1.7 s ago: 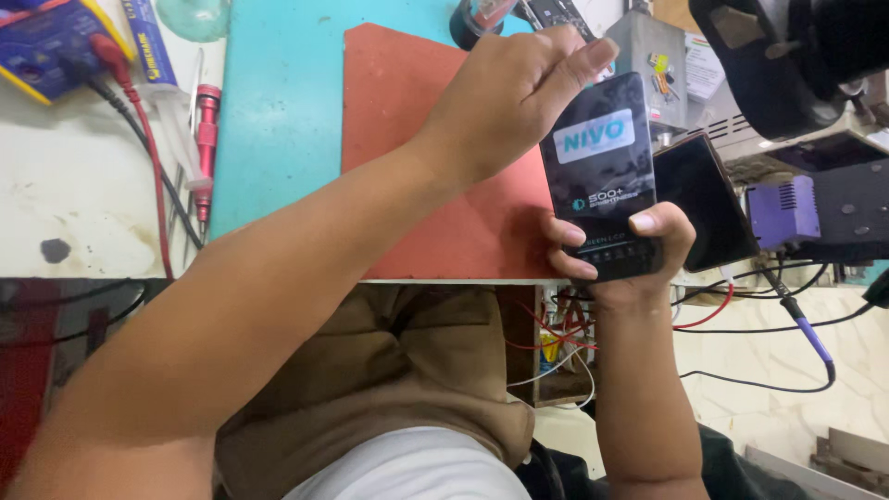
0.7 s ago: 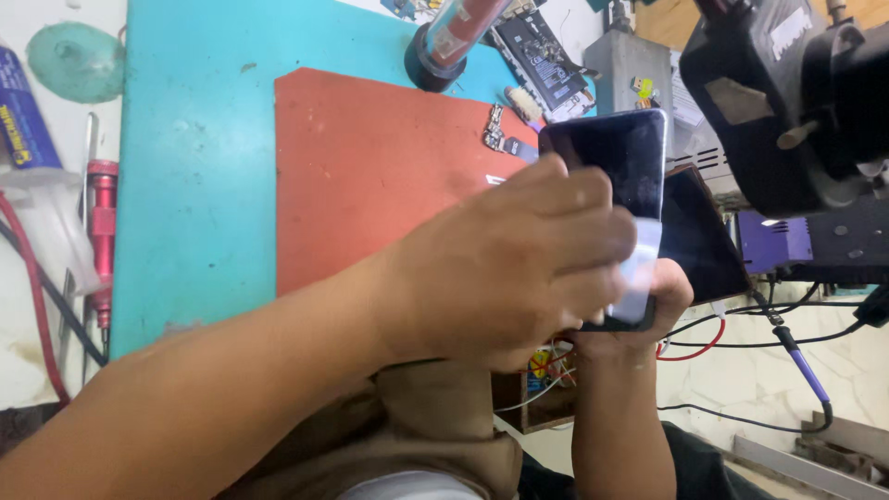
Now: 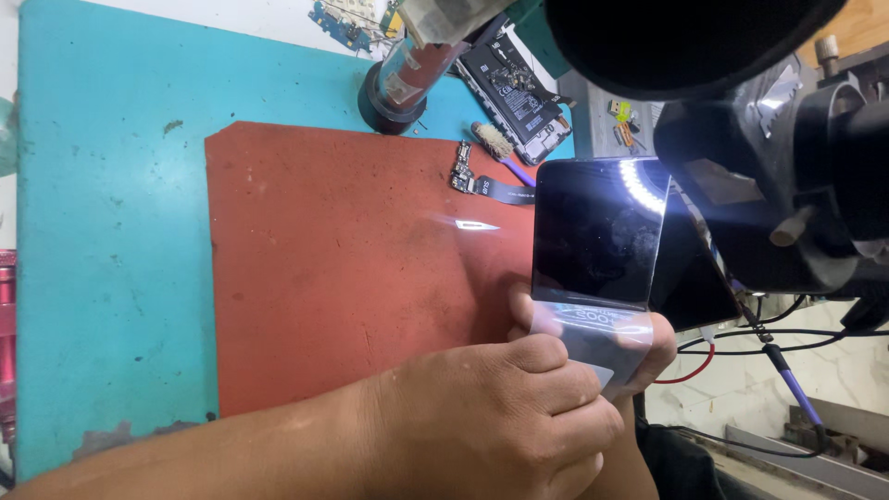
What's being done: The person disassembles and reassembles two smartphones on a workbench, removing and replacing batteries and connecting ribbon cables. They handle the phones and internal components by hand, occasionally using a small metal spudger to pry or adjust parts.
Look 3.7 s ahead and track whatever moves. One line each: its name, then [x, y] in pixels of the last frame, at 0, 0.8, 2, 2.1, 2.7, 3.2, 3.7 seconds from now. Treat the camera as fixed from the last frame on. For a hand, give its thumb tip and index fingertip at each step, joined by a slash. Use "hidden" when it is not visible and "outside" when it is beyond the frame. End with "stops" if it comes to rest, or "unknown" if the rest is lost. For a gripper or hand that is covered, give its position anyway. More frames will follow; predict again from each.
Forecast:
clear printed screen protective film: [592, 337] [585, 327] [582, 334] [583, 336] [583, 337] [579, 342] [633, 315]
left hand: [578, 464]/[545, 447] [569, 428]/[547, 419] [579, 432]/[555, 430] [590, 427]/[564, 430] [583, 429]/[564, 438] [584, 454]/[553, 433] [587, 361]/[620, 350]
right hand: [625, 338]/[592, 274] [623, 330]/[588, 270] [623, 330]/[588, 273] [623, 330]/[588, 273] [620, 333]/[583, 275] [626, 334]/[588, 279] [628, 320]/[589, 264]

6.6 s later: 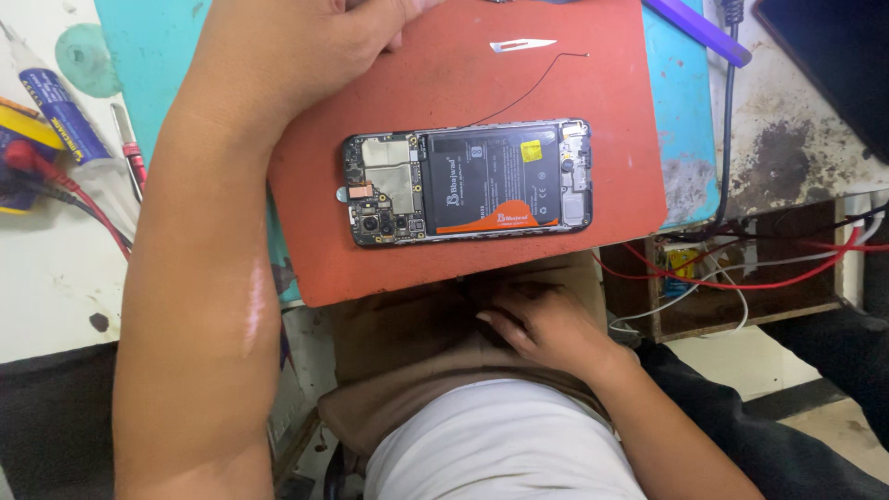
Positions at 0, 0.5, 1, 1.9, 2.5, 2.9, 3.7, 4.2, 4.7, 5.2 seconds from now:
right hand: [485, 319]/[493, 310] [478, 322]/[494, 315] [479, 321]/[493, 315] [482, 324]/[502, 324] [478, 324]/[498, 327] [475, 326]/[497, 328] [475, 326]/[497, 331] [476, 328]/[492, 329] stops

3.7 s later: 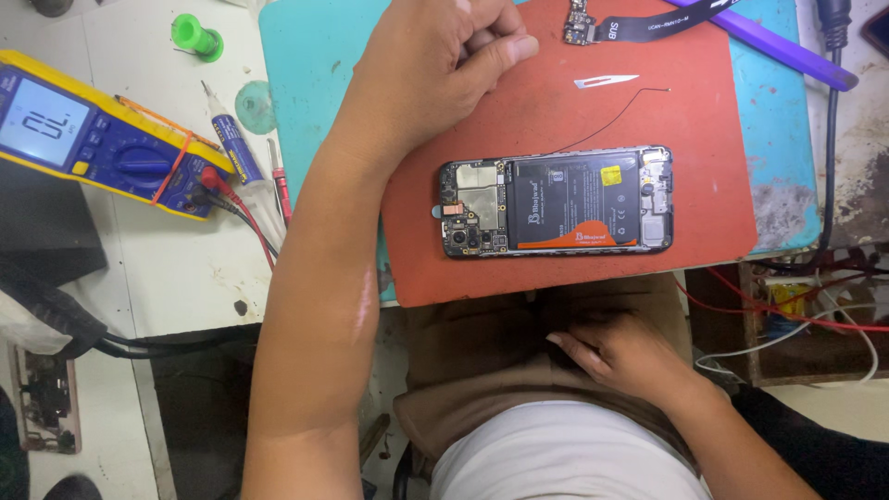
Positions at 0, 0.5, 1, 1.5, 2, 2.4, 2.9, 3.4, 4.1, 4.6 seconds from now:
red test lead: [792, 315] [792, 315] [792, 315] [792, 315] [792, 315] [792, 315] [792, 315] [792, 315] [823, 364] [809, 405]
right hand: [557, 342]/[580, 349] [557, 344]/[575, 347] [558, 343]/[573, 346] [556, 346]/[570, 346] [557, 344]/[571, 348] [558, 343]/[568, 343] stops

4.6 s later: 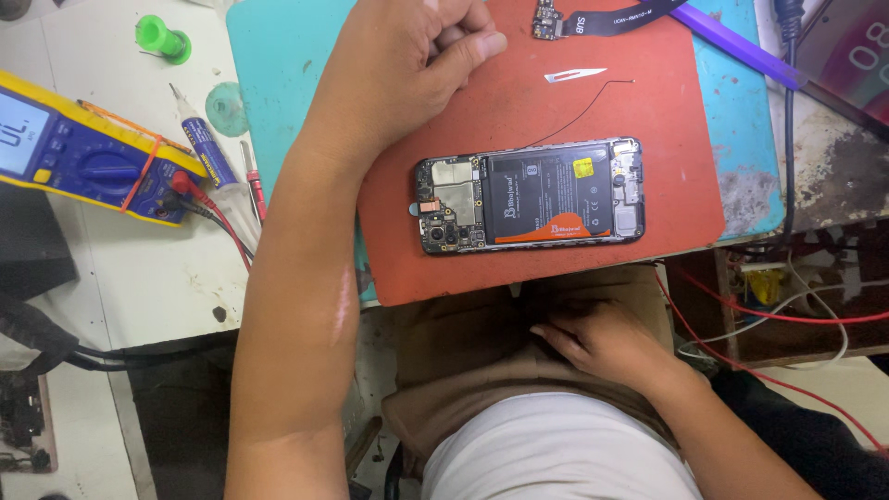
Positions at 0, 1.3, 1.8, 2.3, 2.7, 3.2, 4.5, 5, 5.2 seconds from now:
opened smartphone with black and orange battery: [529, 196] [529, 196] [529, 196] [529, 196] [529, 196] [529, 196] [529, 196] [529, 196] [510, 218]
black test probe lead: hidden [603, 339] [583, 371] [557, 412] [555, 384] [559, 409] [388, 388] [369, 366] [369, 366]
red test lead: [771, 381] outside outside outside [821, 321] [796, 360] [817, 430] stops
left hand: [491, 40]/[475, 48] [513, 38]/[483, 38] [590, 404]/[593, 339] [448, 450]/[436, 430] [443, 410]/[428, 370] [421, 451]/[443, 416] [259, 403]/[284, 383] [480, 414]/[492, 378] [527, 373]/[538, 323]
right hand: [540, 336]/[549, 333] [616, 413]/[623, 391] [603, 388]/[600, 363] [749, 398]/[728, 334] [782, 381]/[791, 351] [769, 442]/[755, 367] outside/[715, 461] [565, 287]/[559, 158] [567, 293]/[550, 197]

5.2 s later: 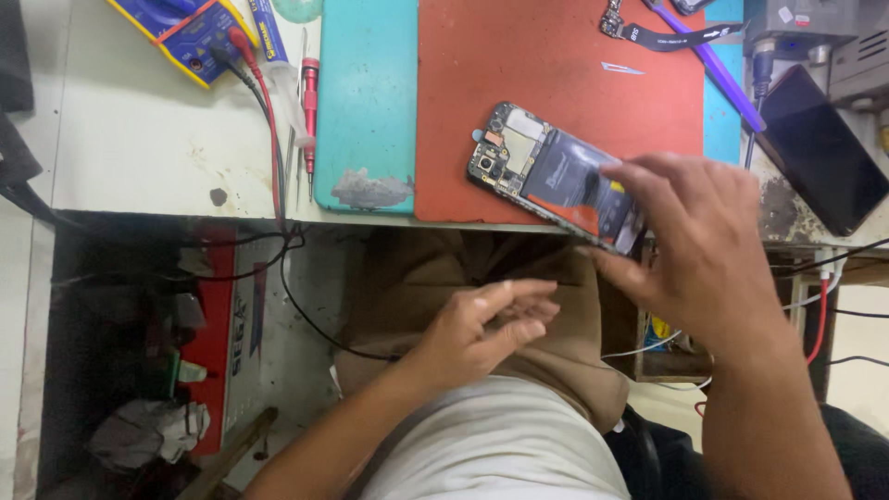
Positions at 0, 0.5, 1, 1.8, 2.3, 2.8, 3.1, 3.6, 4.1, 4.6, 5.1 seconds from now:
opened smartphone with black and orange battery: [560, 182] [538, 285] [560, 314] [570, 319] [572, 321] [572, 324] [573, 322] [578, 324] [580, 331] [577, 333] [583, 326]
left hand: [540, 325]/[550, 287] [532, 308]/[547, 294] [551, 345]/[551, 332] [557, 353]/[544, 346] [561, 356]/[565, 335] [560, 361]/[569, 341] [562, 357]/[570, 329] [563, 364]/[573, 340] [561, 364]/[572, 339] [556, 367]/[565, 349] [566, 359]/[569, 342]
right hand: [592, 255]/[614, 162] [629, 308]/[665, 299] [584, 295]/[601, 280] [579, 323]/[606, 300] [567, 319]/[591, 295] [571, 319]/[598, 303] [569, 319]/[594, 301] [574, 322]/[599, 306] [581, 337]/[587, 325] [569, 352]/[575, 338] [609, 317]/[666, 231]

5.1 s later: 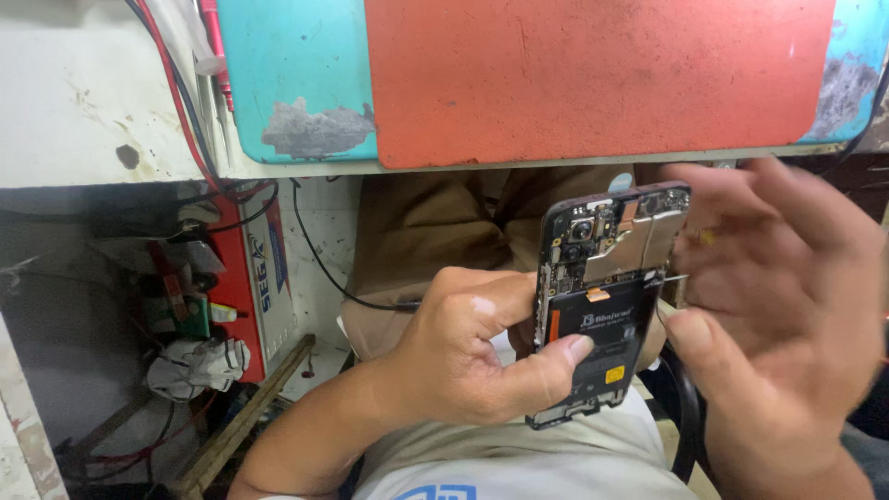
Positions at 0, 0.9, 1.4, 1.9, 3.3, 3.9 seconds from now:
opened smartphone with black and orange battery: [604, 303] [593, 298] [593, 296] [592, 292] [587, 333] [444, 160]
left hand: [578, 350]/[583, 326] [582, 346]/[593, 314] [578, 346]/[556, 347] [579, 350]/[554, 340] [565, 367]/[577, 341] [431, 195]/[450, 165]
right hand: [644, 298]/[750, 159] [593, 284]/[622, 160] [616, 293]/[622, 164] [597, 297]/[598, 187] [626, 321]/[676, 168] outside

